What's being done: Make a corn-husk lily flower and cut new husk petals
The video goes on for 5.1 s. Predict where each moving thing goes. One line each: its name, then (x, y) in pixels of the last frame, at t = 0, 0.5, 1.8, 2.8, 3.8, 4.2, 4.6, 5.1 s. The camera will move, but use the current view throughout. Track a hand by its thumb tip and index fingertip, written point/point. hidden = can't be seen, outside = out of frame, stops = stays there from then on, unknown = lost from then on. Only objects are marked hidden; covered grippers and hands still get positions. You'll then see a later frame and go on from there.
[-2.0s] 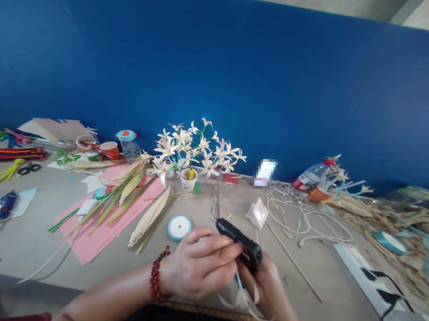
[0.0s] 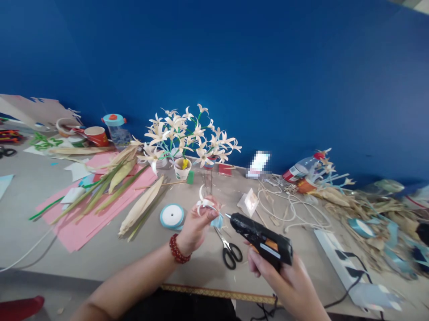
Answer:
black hot glue gun: (263, 240) (259, 239) (256, 237) (264, 238) (252, 244) (250, 249) (247, 252) (278, 219)
corn-husk lily flower: (204, 203) (202, 203) (202, 204) (201, 202) (200, 204) (200, 201) (196, 203) (187, 213)
light blue ribbon strip: (217, 221) (215, 222) (215, 222) (215, 221) (210, 230) (210, 228) (210, 223) (206, 220)
left hand: (219, 211)/(217, 213) (217, 211)/(216, 213) (217, 213)/(214, 213) (214, 211)/(211, 213) (215, 213)/(210, 214) (213, 211)/(208, 214) (210, 212)/(205, 213) (201, 215)/(197, 218)
right hand: (252, 251)/(250, 263) (248, 251)/(248, 265) (247, 251)/(246, 261) (252, 249)/(250, 258) (245, 254)/(246, 259) (246, 257)/(243, 248) (246, 259)/(240, 246) (265, 226)/(268, 220)

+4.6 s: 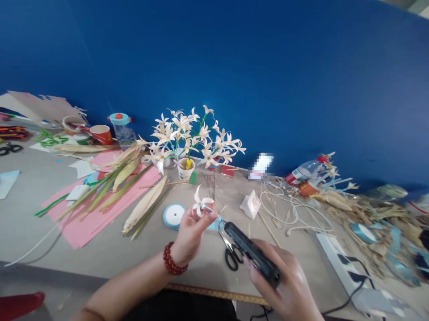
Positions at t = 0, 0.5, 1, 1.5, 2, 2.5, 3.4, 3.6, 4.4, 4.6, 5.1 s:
black hot glue gun: (253, 253) (282, 221) (250, 223) (256, 224) stops
corn-husk lily flower: (202, 203) (192, 213) (185, 211) (187, 217) (187, 218) (187, 215) (190, 218) (189, 218) (188, 216) (187, 216) (185, 223)
light blue ribbon strip: (216, 224) (211, 220) (204, 222) (209, 223) (199, 232) (209, 229) (209, 243) (210, 246) (202, 255) (200, 258) (199, 257)
left hand: (216, 212)/(211, 213) (206, 216)/(202, 218) (198, 216)/(194, 217) (201, 218)/(197, 219) (201, 216)/(196, 219) (202, 219)/(198, 221) (204, 230)/(200, 232) (204, 229)/(200, 231) (203, 220)/(199, 225) (203, 219)/(199, 223) (201, 224)/(200, 225)
right hand: (251, 261)/(246, 248) (269, 228)/(271, 223) (256, 232)/(258, 223) (209, 233)/(210, 225) (211, 230)/(213, 234) (220, 233)/(222, 235) (214, 230)/(206, 233) (208, 231)/(203, 234) (208, 235)/(207, 238) (209, 236)/(206, 236) (214, 238)/(210, 239)

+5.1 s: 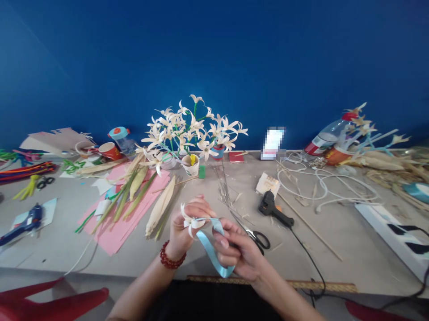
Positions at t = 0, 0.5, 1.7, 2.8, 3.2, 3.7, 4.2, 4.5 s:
corn-husk lily flower: (191, 221) (191, 223) (194, 222) (195, 210) (190, 207) (197, 218) (198, 223) (197, 222)
black-handled scissors: (255, 237) (255, 237) (255, 237) (262, 237) (251, 256) (236, 250) (231, 245) (230, 244)
light blue ribbon strip: (211, 253) (212, 251) (220, 241) (223, 229) (217, 213) (222, 211) stops
left hand: (208, 220)/(207, 221) (207, 220)/(207, 222) (209, 222)/(209, 223) (209, 215)/(207, 213) (205, 209)/(202, 207) (209, 215)/(207, 219) (211, 218)/(208, 220) (210, 218)/(208, 221)
right hand: (224, 232)/(221, 233) (228, 231)/(223, 232) (222, 221)/(219, 224) (263, 239)/(265, 239) (253, 267)/(253, 264) (235, 259)/(239, 258) (229, 253)/(235, 255) (228, 252)/(235, 257)

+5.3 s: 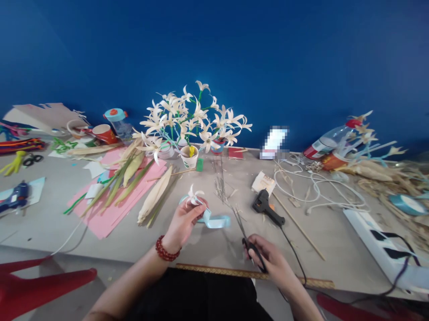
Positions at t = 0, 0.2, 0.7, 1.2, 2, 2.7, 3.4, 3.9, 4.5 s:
corn-husk lily flower: (194, 197) (198, 197) (204, 201) (210, 208) (211, 211) (209, 211) (210, 214) stops
black-handled scissors: (247, 243) (240, 246) (238, 252) (240, 257) stops
light blue ribbon strip: (216, 221) (218, 221) (218, 226) (220, 232) (219, 237) (218, 241) (217, 240) stops
left hand: (205, 205)/(203, 206) (209, 207)/(207, 207) (216, 210)/(213, 210) (218, 218)/(217, 219) (222, 230)/(220, 220) (222, 231)/(220, 219) (223, 233)/(222, 222) stops
right hand: (247, 246)/(251, 252) (242, 252)/(246, 257) (238, 258)/(247, 262) (239, 261)/(246, 270) (237, 260)/(242, 268) (239, 261)/(245, 269) (238, 266)/(245, 268) (236, 261)/(244, 267) (238, 261)/(246, 267)

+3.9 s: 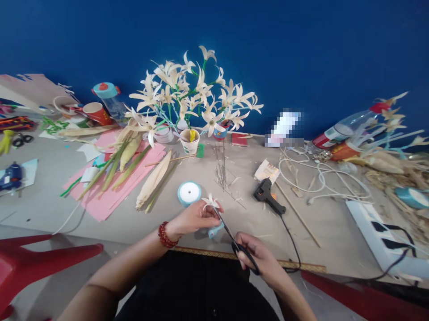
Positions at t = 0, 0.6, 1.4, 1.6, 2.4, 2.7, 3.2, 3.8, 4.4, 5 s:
corn-husk lily flower: (210, 202) (210, 203) (210, 205) (211, 204) (213, 206) (213, 206) (212, 202) (200, 189) (205, 179) (204, 165)
black-handled scissors: (236, 243) (236, 243) (234, 244) (235, 244) (234, 244) (233, 243) (236, 242) (240, 220) (249, 223) (229, 227)
light blue ribbon strip: (215, 230) (215, 230) (214, 232) (215, 231) (215, 232) (214, 232) (211, 227) (236, 210) stops
left hand: (224, 223)/(223, 213) (224, 223)/(223, 213) (224, 224)/(223, 215) (224, 224)/(223, 215) (225, 227)/(222, 217) (223, 225)/(222, 216) (216, 209)/(217, 207) (209, 196)/(212, 203) (207, 186)/(206, 189) (197, 168)/(197, 171)
right hand: (236, 250)/(243, 254) (237, 250)/(244, 254) (235, 252)/(241, 253) (237, 251)/(240, 254) (234, 250)/(240, 254) (232, 248)/(241, 253) (233, 249)/(246, 251) (238, 222)/(246, 223) (245, 225)/(254, 229) (228, 234)/(234, 233)

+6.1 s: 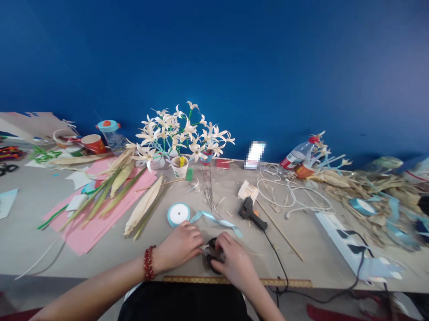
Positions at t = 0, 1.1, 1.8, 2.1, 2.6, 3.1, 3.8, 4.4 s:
light blue ribbon spool: (178, 214) (176, 213) (178, 210) (180, 210) (178, 215) (177, 212) (159, 215) (159, 215)
light blue ribbon strip: (216, 220) (220, 228) (217, 213) (218, 216) (184, 245) (165, 260) (163, 285) (167, 263)
left hand: (205, 250)/(201, 248) (196, 228)/(205, 223) (195, 225)/(201, 224) (192, 227)/(198, 227) (169, 243)/(176, 236) (178, 223)/(185, 210) (155, 251)/(159, 253) (165, 240)/(172, 233)
right hand: (218, 259)/(218, 253) (264, 224)/(265, 226) unknown

